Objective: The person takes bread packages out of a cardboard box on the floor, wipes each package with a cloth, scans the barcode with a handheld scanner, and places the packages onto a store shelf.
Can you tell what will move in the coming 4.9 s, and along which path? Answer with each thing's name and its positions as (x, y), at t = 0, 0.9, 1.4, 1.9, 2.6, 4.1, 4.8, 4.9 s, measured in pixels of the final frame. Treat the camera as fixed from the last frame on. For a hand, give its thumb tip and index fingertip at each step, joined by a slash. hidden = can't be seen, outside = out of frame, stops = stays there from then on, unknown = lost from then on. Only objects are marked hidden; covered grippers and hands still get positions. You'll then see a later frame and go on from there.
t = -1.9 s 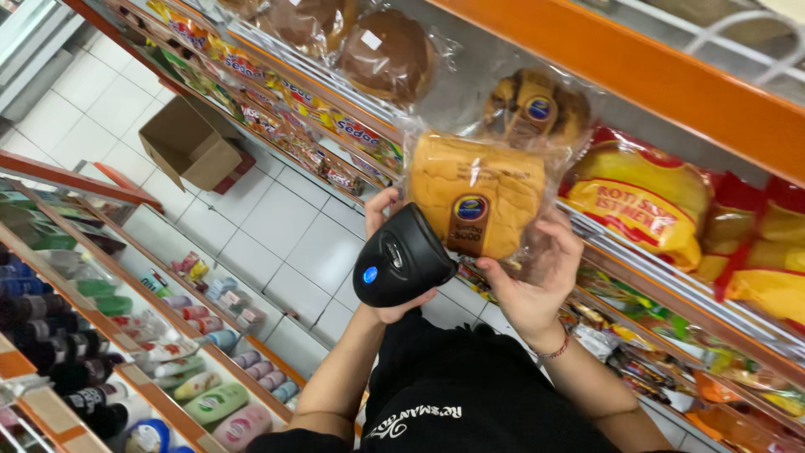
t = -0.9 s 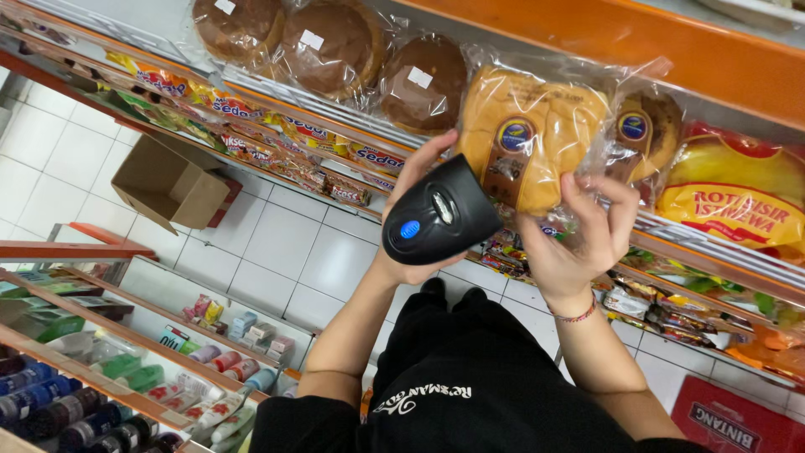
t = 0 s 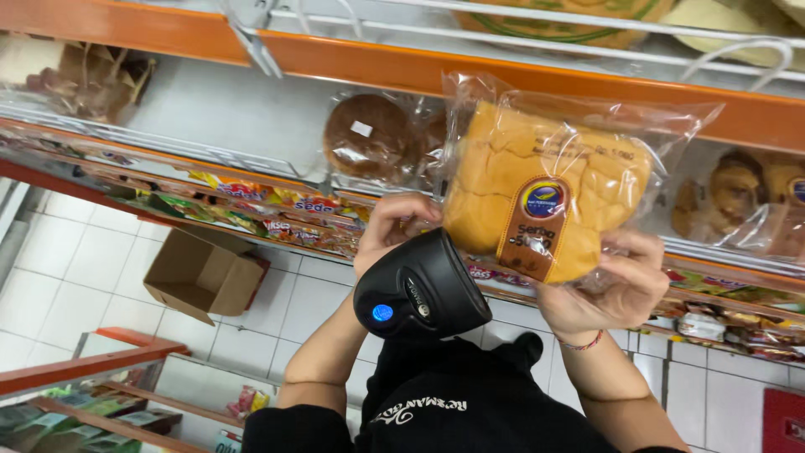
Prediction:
black handheld barcode scanner: (419, 289) outside outside (292, 28) (609, 288) outside outside outside
golden bread in clear wrapper: (547, 191) outside outside outside outside hidden hidden hidden
left hand: (446, 255)/(433, 219) (263, 50)/outside (288, 59)/outside (298, 99)/(280, 0) (583, 318)/(608, 279) outside outside outside
right hand: (526, 252)/(607, 253) (410, 8)/outside (432, 20)/outside (432, 54)/(427, 30) (726, 283)/(737, 270) outside outside outside

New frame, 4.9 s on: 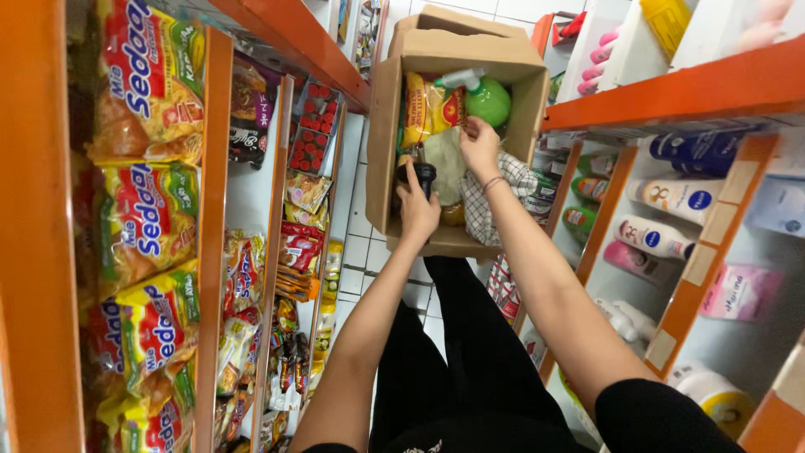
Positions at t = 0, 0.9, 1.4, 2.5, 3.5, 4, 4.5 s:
red and yellow Roti Sisir bread package: (431, 107) (430, 121) (443, 123) (415, 213) outside outside outside
left hand: (435, 194)/(403, 154) (425, 200)/(401, 164) (421, 198)/(398, 165) (335, 276)/(322, 250) outside outside outside
right hand: (454, 114)/(463, 97) (435, 137)/(445, 135) (443, 136)/(441, 139) (508, 257)/(467, 227) outside outside outside

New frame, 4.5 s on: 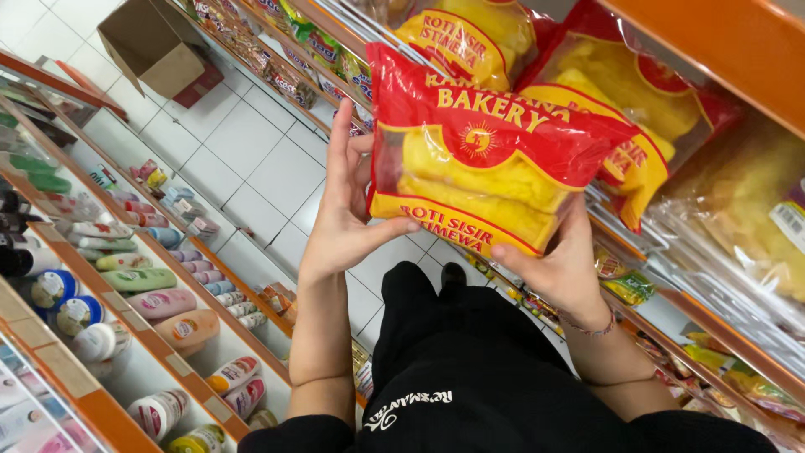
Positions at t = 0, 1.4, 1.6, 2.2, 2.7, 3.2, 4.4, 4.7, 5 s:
red and yellow Roti Sisir bread package: (484, 157) (461, 5) (465, 6) (460, 19) (460, 19) hidden hidden hidden hidden
left hand: (423, 229)/(348, 106) (399, 39)/outside (402, 32)/outside (418, 111)/(407, 70) (593, 384)/(623, 389) outside outside outside outside
right hand: (495, 246)/(543, 158) (466, 105)/(503, 85) (476, 103)/(506, 84) (464, 137)/(504, 135) (661, 429)/(683, 441) outside outside outside outside

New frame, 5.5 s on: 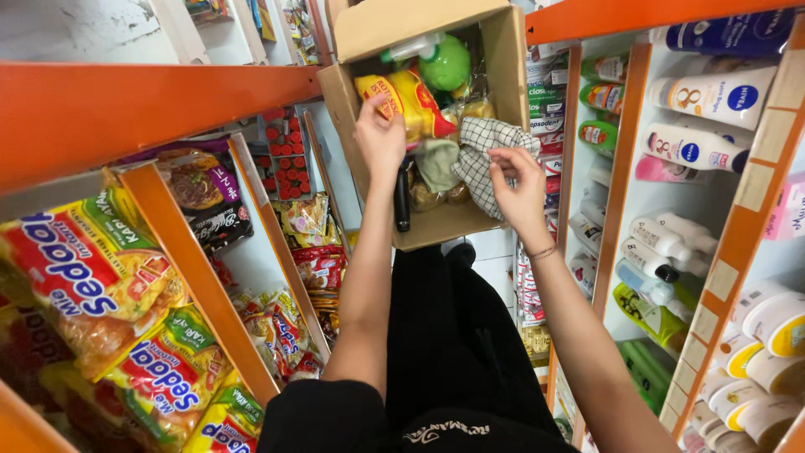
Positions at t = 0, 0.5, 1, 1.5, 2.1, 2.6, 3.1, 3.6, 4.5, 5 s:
red and yellow Roti Sisir bread package: (405, 106) (486, 174) (545, 195) (599, 221) (737, 321) (668, 293) (730, 311) (744, 425) (721, 384) (666, 280)
pale green cloth: (438, 164) (438, 164) (436, 159) (570, 196) (720, 429) outside (531, 393) outside outside (684, 411)
left hand: (395, 116)/(380, 92) (440, 193)/(439, 158) (437, 144)/(420, 131) (544, 276)/(569, 221) outside/(761, 389) outside (448, 412)/(472, 313) outside outside outside/(777, 411)
right hand: (494, 165)/(489, 154) (507, 158)/(492, 145) (571, 194)/(563, 173) (613, 240)/(643, 174) outside/(768, 278) outside outside outside outside/(758, 383) outside/(703, 285)

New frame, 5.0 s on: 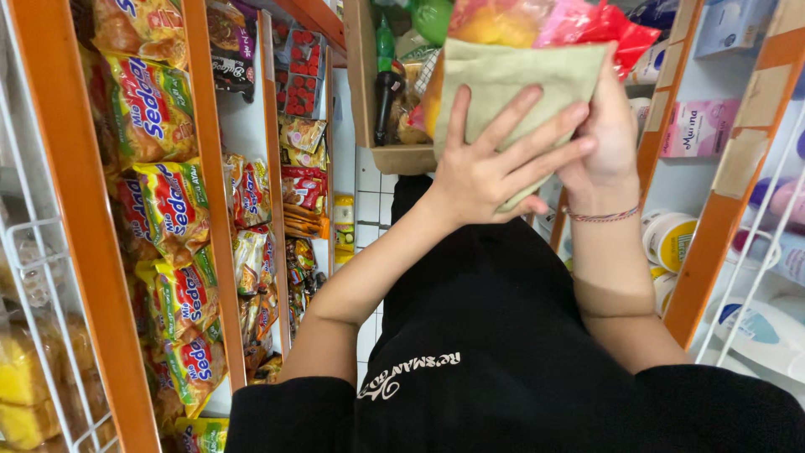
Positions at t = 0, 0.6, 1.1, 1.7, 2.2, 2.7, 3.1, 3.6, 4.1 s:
red and yellow Roti Sisir bread package: (528, 38) (584, 78) (566, 115) (559, 124) (549, 83) (491, 51) (474, 50) (483, 91) (541, 82)
pale green cloth: (516, 107) (413, 129) (391, 124) stops
black and white checkered cloth: (452, 70) (452, 70) (458, 81) (457, 86) (495, 78) (439, 88) (454, 128) (443, 211) (458, 166)
left hand: (556, 206)/(588, 132) (402, 100)/(409, 95) (454, 135)/(477, 79) (452, 109)/(467, 91) (483, 158)/(503, 122) (452, 146)/(465, 106) (457, 176)/(484, 155) (441, 178)/(431, 133) (478, 208)/(473, 204)
right hand: (616, 49)/(551, 38) (683, 70)/(638, 41) (637, 110)/(607, 89) (621, 121)/(597, 104) (568, 108)/(549, 96) (529, 67)/(497, 53) (537, 55)/(493, 35) (591, 77)/(539, 43) (625, 108)/(554, 44)

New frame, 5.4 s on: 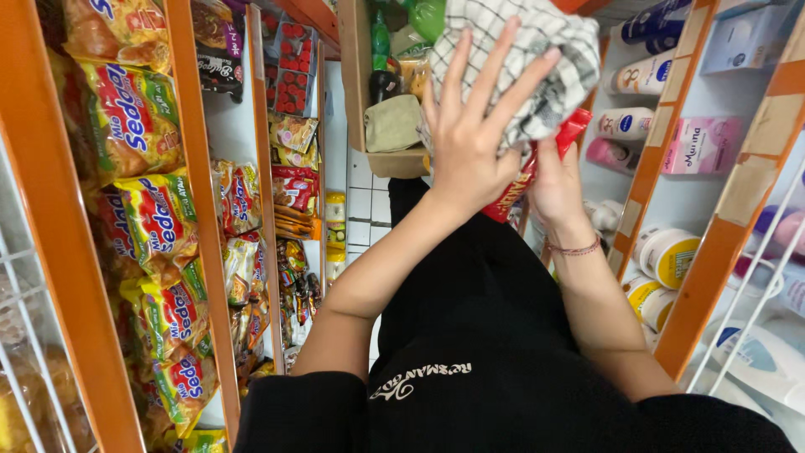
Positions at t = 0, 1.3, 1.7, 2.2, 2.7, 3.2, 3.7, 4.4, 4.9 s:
red and yellow Roti Sisir bread package: (535, 157) (516, 100) (362, 180) (256, 447) outside outside outside outside outside
black and white checkered cloth: (516, 69) hidden hidden (442, 134) (442, 134) hidden hidden hidden hidden
left hand: (508, 130)/(544, 82) (467, 132)/(458, 76) (397, 252)/(353, 210) outside outside outside outside outside outside
right hand: (540, 126)/(540, 100) (634, 69)/(564, 12) (422, 237)/(396, 154) outside/(268, 398) outside outside outside outside outside

